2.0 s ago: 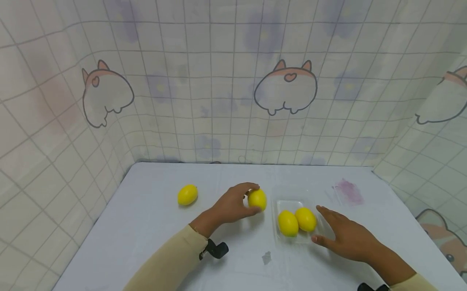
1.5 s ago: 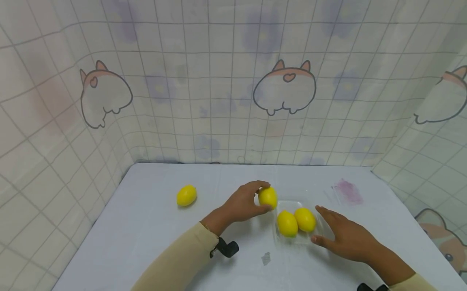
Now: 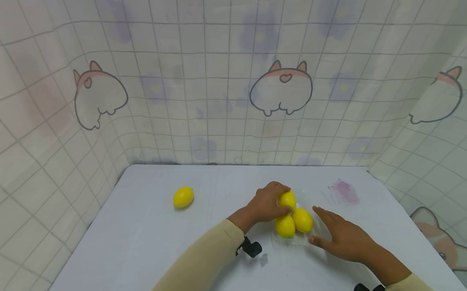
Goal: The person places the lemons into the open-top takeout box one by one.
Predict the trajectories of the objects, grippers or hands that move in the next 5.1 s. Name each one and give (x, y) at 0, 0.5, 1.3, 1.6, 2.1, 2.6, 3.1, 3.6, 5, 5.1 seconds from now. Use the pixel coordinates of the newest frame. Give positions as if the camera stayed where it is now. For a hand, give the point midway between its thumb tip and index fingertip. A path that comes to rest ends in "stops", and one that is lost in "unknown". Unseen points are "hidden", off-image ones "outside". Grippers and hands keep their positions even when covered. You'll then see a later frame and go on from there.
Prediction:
left hand: (287, 197) (287, 194) (284, 200) (282, 198) (258, 193) (233, 188) (218, 189) (203, 189) (188, 194) (188, 195)

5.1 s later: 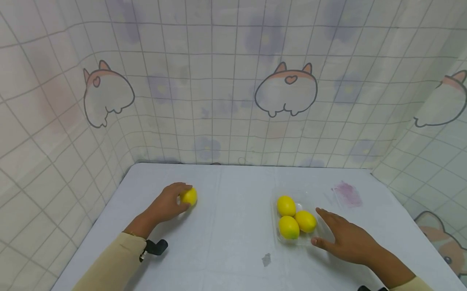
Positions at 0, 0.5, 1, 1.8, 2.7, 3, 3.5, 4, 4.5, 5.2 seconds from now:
yellow lemon: (188, 196) (189, 196) (198, 196) (228, 193) (251, 195) (258, 197) (267, 198) (276, 199) (281, 200) (281, 201)
left hand: (192, 194) (192, 194) (202, 195) (229, 193) (252, 194) (259, 196) (268, 197) (277, 199) (282, 199) (282, 201)

